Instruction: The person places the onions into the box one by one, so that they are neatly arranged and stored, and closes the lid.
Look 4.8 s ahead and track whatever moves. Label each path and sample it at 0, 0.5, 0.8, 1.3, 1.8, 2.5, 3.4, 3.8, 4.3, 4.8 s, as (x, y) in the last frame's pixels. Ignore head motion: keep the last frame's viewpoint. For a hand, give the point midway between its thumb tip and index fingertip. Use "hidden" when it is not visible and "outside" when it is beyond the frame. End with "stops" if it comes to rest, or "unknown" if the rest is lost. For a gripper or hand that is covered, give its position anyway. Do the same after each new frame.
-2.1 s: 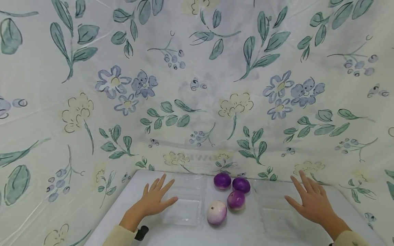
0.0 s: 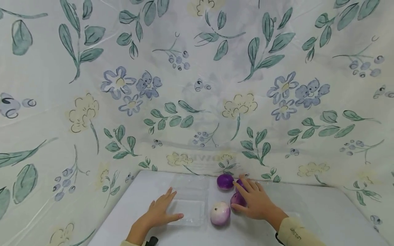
white and pale purple onion: (220, 213) (220, 213) (220, 213) (220, 213) (217, 217) (218, 222) (222, 219) (220, 212) (214, 200) (202, 196)
right hand: (223, 191) (213, 196) (206, 199) (201, 207) (200, 214) (202, 223) (205, 219) (204, 212) (198, 199) (187, 194)

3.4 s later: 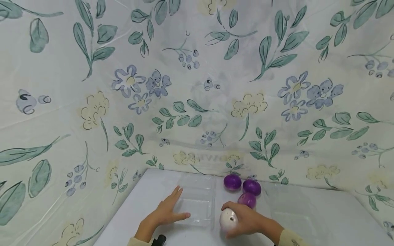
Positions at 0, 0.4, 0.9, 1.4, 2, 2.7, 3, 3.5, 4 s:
white and pale purple onion: (230, 220) (228, 212) (222, 200) (210, 195) (200, 196) (191, 201) (189, 203) (184, 203) (185, 203)
right hand: (213, 219) (212, 212) (206, 199) (195, 193) (186, 193) (179, 199) stops

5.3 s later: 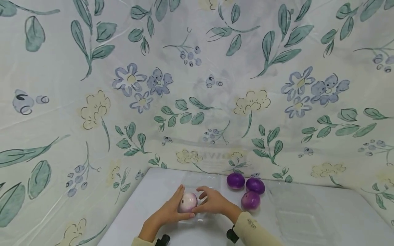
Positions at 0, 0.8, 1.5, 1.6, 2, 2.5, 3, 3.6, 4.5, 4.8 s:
dark purple onion: (236, 181) (236, 181) (236, 181) (236, 181) (236, 181) (236, 181) (233, 183) (234, 183) (229, 191) (226, 194)
right hand: (185, 199) (189, 197) (203, 182) (205, 181) (213, 175) (216, 172) (216, 177) (218, 180) (216, 191) (214, 195)

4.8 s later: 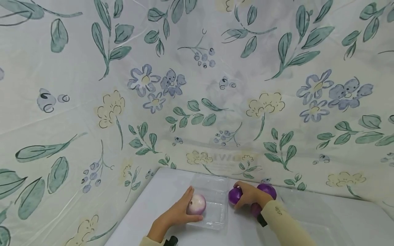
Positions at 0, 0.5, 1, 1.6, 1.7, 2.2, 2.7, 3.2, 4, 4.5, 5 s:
dark purple onion: (236, 197) (235, 198) (238, 191) (235, 194) (234, 195) (227, 195) (222, 199) (215, 205) (214, 208) stops
right hand: (224, 197) (221, 198) (223, 192) (219, 194) (217, 194) (212, 194) (206, 198) (200, 204) (197, 206) (197, 205) (204, 195)

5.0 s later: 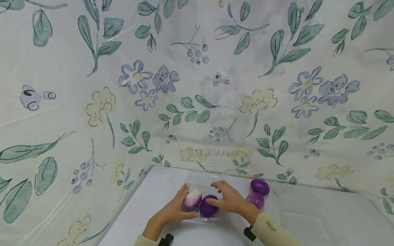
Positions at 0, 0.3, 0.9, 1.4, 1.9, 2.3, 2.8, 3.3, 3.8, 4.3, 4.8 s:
right hand: (199, 192) (205, 185) (211, 183) (212, 184) (211, 185) (211, 184) (211, 184) (212, 185) (213, 188) stops

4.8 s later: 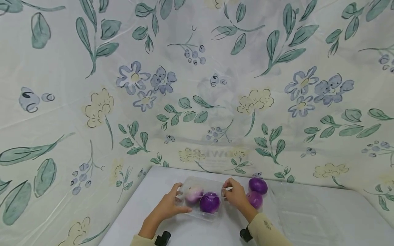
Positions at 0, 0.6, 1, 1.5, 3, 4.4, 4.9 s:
left hand: (178, 195) (174, 191) (176, 194) (177, 195) (178, 182) (176, 180) (185, 177)
right hand: (213, 189) (214, 192) (216, 197) (217, 197) (231, 193) (283, 198) (292, 204)

